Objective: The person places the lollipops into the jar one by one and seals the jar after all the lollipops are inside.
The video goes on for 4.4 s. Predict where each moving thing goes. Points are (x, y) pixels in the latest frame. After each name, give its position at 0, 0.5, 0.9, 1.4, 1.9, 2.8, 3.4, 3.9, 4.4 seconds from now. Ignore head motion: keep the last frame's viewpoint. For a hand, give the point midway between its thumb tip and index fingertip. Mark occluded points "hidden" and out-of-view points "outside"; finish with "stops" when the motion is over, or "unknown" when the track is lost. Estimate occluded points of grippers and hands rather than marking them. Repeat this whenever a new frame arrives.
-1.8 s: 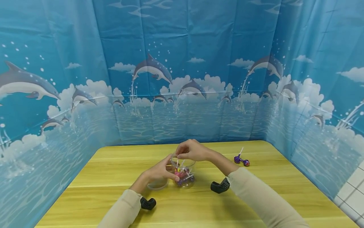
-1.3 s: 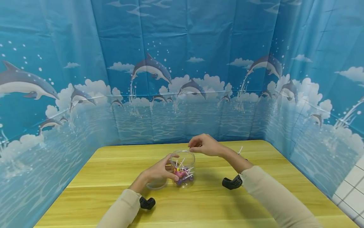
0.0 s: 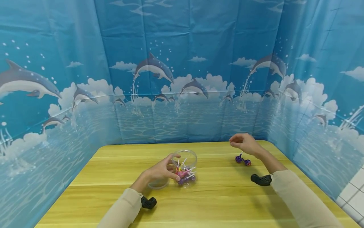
purple lollipop with white stick: (239, 158) (239, 158) (239, 158) (239, 158) (239, 159) (237, 155) (226, 151) (213, 146) (200, 146)
right hand: (235, 143) (241, 143) (245, 143) (249, 145) (247, 148) (248, 147) (238, 143) (225, 138) (212, 137)

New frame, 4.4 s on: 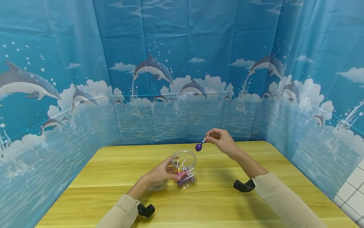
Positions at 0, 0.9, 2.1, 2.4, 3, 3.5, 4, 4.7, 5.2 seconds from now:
purple lollipop with white stick: (199, 146) (186, 161) hidden hidden hidden hidden hidden hidden hidden
right hand: (211, 138) (193, 151) (200, 150) (208, 146) (228, 145) (233, 147) (237, 152) (242, 157) (242, 156)

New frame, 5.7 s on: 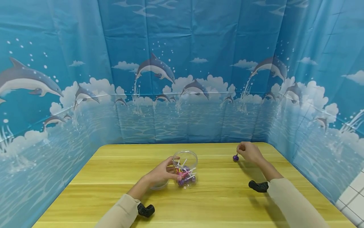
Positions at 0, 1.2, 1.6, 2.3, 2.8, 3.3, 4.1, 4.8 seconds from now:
purple lollipop with white stick: (235, 158) (218, 149) (213, 148) (200, 147) (191, 153) (190, 159) hidden hidden
left hand: (186, 167) (187, 167) (187, 167) (187, 167) (186, 167) (186, 167) (186, 167) (164, 174)
right hand: (242, 151) (232, 145) (226, 143) (213, 142) (203, 146) (197, 151) (196, 153) (190, 165)

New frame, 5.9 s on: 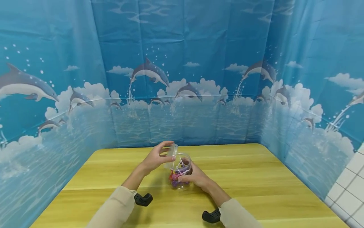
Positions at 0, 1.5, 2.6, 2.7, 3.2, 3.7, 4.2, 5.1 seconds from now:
clear plastic jar lid: (170, 156) (183, 162) stops
left hand: (180, 148) (196, 161) (188, 156) (186, 156) (185, 159) stops

